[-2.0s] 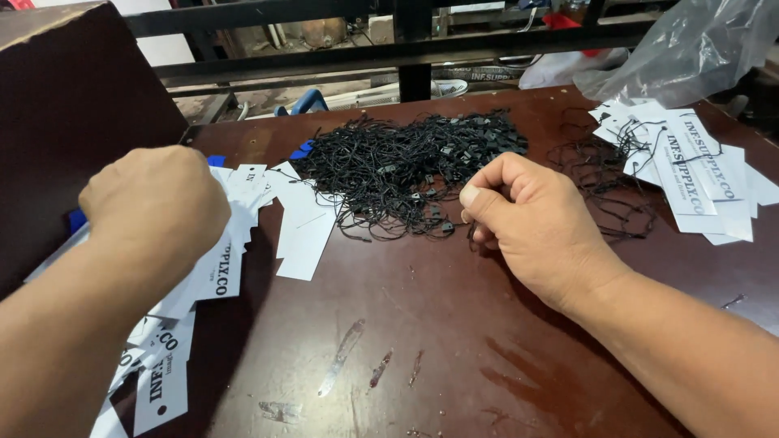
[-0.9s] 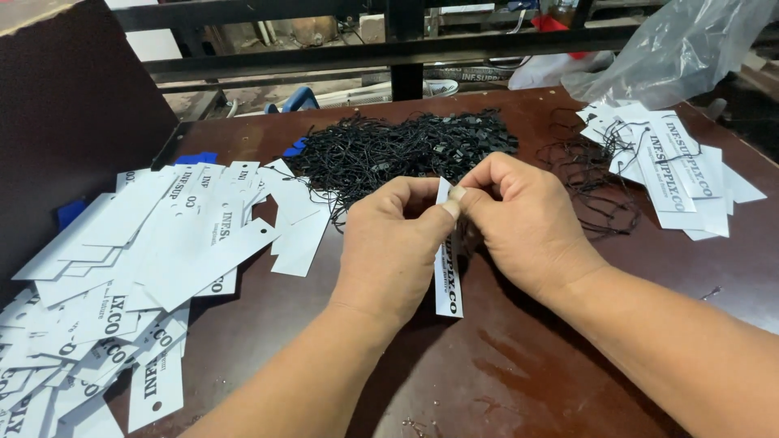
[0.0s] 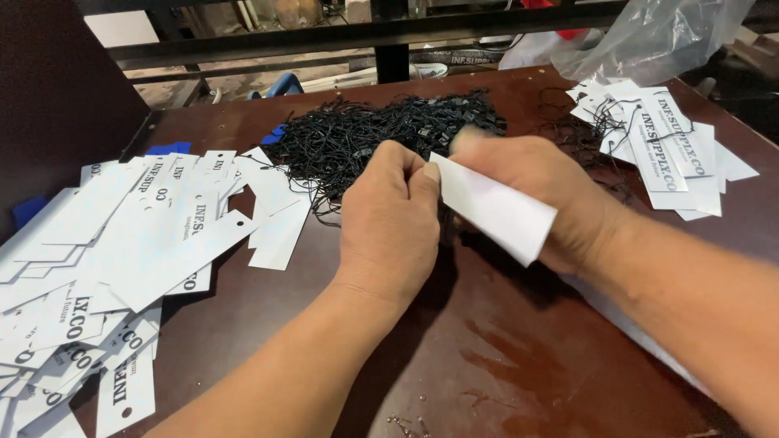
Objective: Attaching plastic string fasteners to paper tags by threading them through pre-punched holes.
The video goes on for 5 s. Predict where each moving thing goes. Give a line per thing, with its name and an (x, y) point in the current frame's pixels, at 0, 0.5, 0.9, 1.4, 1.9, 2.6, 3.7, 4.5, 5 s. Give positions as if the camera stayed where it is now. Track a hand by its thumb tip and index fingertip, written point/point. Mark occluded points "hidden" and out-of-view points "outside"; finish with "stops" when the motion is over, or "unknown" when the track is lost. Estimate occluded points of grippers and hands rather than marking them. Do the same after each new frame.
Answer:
white paper tag: (493, 209) (610, 126) (652, 127) (679, 154) stops
black string fastener: (443, 201) (578, 104) (620, 108) hidden hidden hidden hidden hidden hidden
black string fastener: hidden hidden hidden hidden (413, 207) (447, 189) (447, 181) (477, 132) (471, 151)
left hand: (424, 168)/(423, 189) (451, 203)/(443, 218) (464, 200)/(462, 214) (365, 179)/(377, 185) (381, 188)/(386, 192) (413, 198)/(433, 193) (391, 187)/(385, 131) (419, 165)/(424, 177) (413, 155)/(419, 151)
right hand: (446, 158)/(477, 188) (614, 94)/(619, 107) (651, 90)/(650, 73) (515, 145)/(499, 135) (430, 215)/(436, 212) (469, 174)/(464, 166) (452, 159)/(459, 174) (544, 79)/(548, 74) (537, 126)/(527, 108)

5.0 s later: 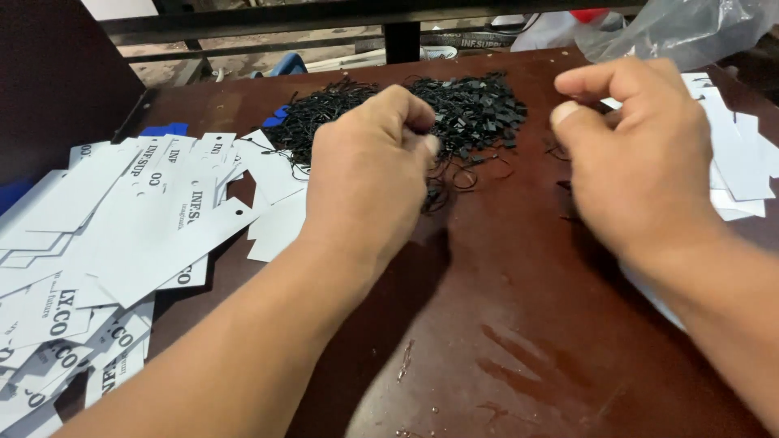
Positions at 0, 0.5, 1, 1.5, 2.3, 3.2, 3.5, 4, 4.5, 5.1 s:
white paper tag: hidden hidden hidden hidden (112, 164) (130, 128) (281, 113) (454, 217) (475, 234) (516, 240)
black string fastener: (493, 136) (442, 194) (440, 199) (441, 200) (478, 196) (473, 198) (472, 198) (474, 192) (474, 180) (465, 186)
left hand: (429, 140)/(435, 135) (433, 191)/(436, 177) (426, 189)/(446, 168) (417, 171)/(432, 157) (87, 176)/(70, 190) (79, 153)/(84, 167) (257, 134)/(281, 118) (454, 190)/(469, 179) (453, 173)/(479, 174) (454, 177)/(447, 199)
right hand: (569, 110)/(559, 89) (445, 205)/(440, 194) (445, 208)/(440, 209) (446, 199)/(449, 210) (489, 165)/(489, 183) (483, 170)/(482, 187) (482, 168)/(480, 188) (475, 166)/(480, 186) (472, 170)/(473, 182) (483, 162)/(510, 206)

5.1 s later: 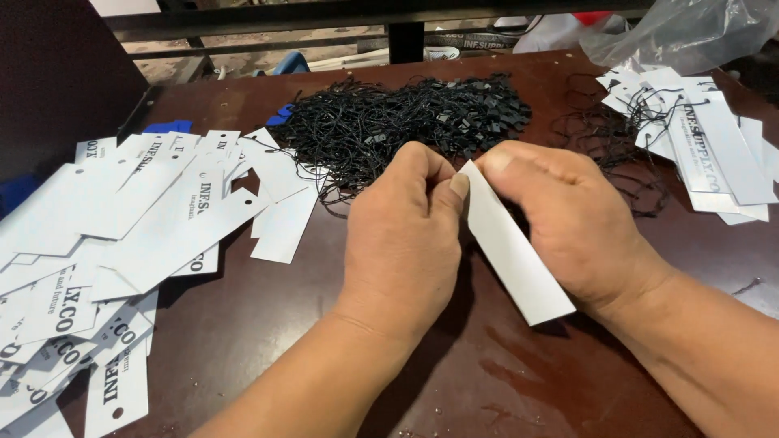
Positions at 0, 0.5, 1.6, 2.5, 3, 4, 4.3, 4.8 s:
white paper tag: (516, 245) (515, 191) hidden (741, 158) stops
black string fastener: (465, 189) (482, 140) hidden hidden hidden hidden hidden hidden
black string fastener: hidden hidden hidden (504, 171) (492, 157) (507, 128) (482, 200) (445, 209)
left hand: (454, 180)/(447, 202) (397, 162)/(408, 179) (439, 192)/(442, 209) (451, 195)/(451, 212) (468, 203)/(461, 120) (379, 144)/(396, 142) (418, 176)/(428, 170) (442, 183)/(441, 152)
right hand: (484, 165)/(511, 210) (515, 146)/(507, 134) (625, 91)/(616, 73) (518, 135)/(519, 153) (515, 150)/(509, 148) (629, 107)/(625, 90) (551, 136)/(526, 120) (445, 215)/(455, 194)

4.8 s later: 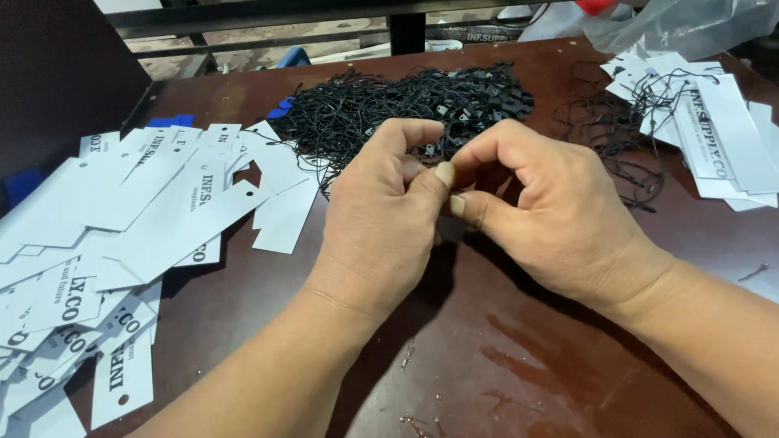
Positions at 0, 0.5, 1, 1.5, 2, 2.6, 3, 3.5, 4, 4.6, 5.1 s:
white paper tag: (187, 231) (187, 231) (187, 231) (187, 231) (191, 240) (175, 233) (356, 192) (461, 231) (469, 232) (535, 203) (544, 158)
black string fastener: (448, 195) (456, 194) (461, 195) (467, 194) (466, 195) (465, 194) (472, 190) (479, 182) (472, 175) (487, 157) (512, 111)
left hand: (445, 168)/(444, 138) (449, 177)/(458, 144) (411, 153)/(413, 132) (210, 207)/(199, 214) (225, 212)/(186, 178) (210, 182)/(199, 186) (338, 142)/(335, 124) (466, 173)/(461, 156) (457, 169)/(476, 160) (476, 147)/(475, 163) (371, 128)/(372, 150)
right hand: (448, 201)/(458, 179) (458, 196)/(458, 200) (465, 180)/(471, 194) (475, 175)/(480, 189) (476, 178)/(482, 193) (473, 180)/(476, 196) (479, 169)/(479, 180) (481, 168)/(483, 181) (477, 168)/(482, 185) (489, 142)/(481, 163) (538, 110)/(545, 143)

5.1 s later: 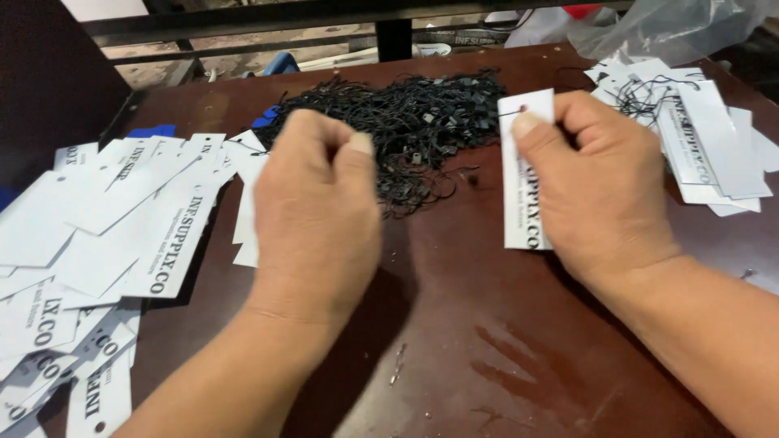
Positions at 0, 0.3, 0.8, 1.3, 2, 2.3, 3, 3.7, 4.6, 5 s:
white paper tag: (528, 170) (573, 146) (596, 136) (689, 86) (708, 123) stops
black string fastener: (497, 122) (562, 100) (575, 100) (648, 72) hidden hidden hidden hidden hidden hidden
black string fastener: hidden hidden hidden hidden hidden hidden (448, 155) (473, 146) (532, 114) (549, 67)
left hand: (355, 141)/(356, 163) (313, 167)/(318, 190) (371, 198)/(366, 213) (355, 193)/(367, 206) (351, 194)/(366, 207) (351, 192)/(366, 205) (353, 191)/(367, 206) (353, 191)/(369, 204) (512, 146)/(508, 149) (435, 113)/(442, 128)
right hand: (522, 120)/(529, 154) (590, 87)/(588, 119) (604, 95)/(605, 97) (703, 36)/outside (517, 123)/(504, 105) (476, 167)/(465, 169) (461, 148)/(462, 154) (490, 113)/(487, 134) (553, 92)/(550, 65) (689, 29)/(712, 5)

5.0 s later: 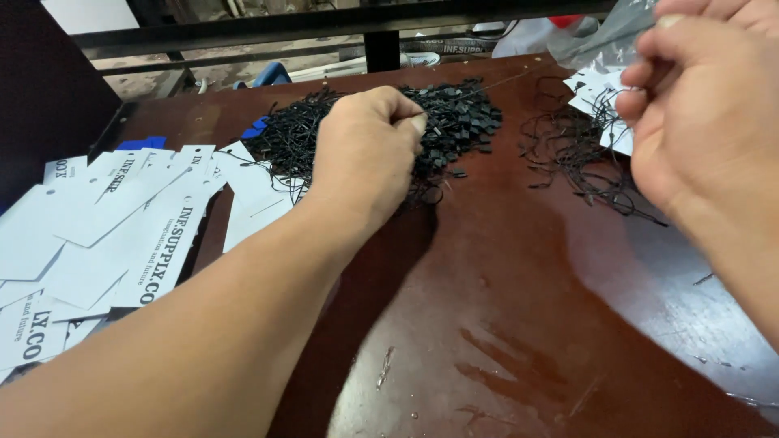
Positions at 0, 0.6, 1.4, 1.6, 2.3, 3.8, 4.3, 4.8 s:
white paper tag: (164, 243) (164, 243) (164, 243) (164, 243) (185, 235) (444, 252) (498, 205) (464, 203)
black string fastener: (523, 75) (446, 149) (418, 200) (424, 197) (439, 196) (439, 186) (438, 196) (428, 162)
left hand: (418, 120)/(425, 134) (370, 171)/(390, 160) (414, 158)/(429, 135) (418, 163)/(430, 136) (197, 218)/(147, 244) (422, 188)/(440, 180) (425, 180)/(432, 200) (390, 171)/(391, 192)
right hand: (650, 40)/(668, 18) (515, 126)/(509, 112) (417, 209)/(408, 204) (421, 206)/(422, 210) (450, 177)/(455, 196) (444, 185)/(443, 203) (447, 185)/(442, 200) (475, 166)/(456, 161)

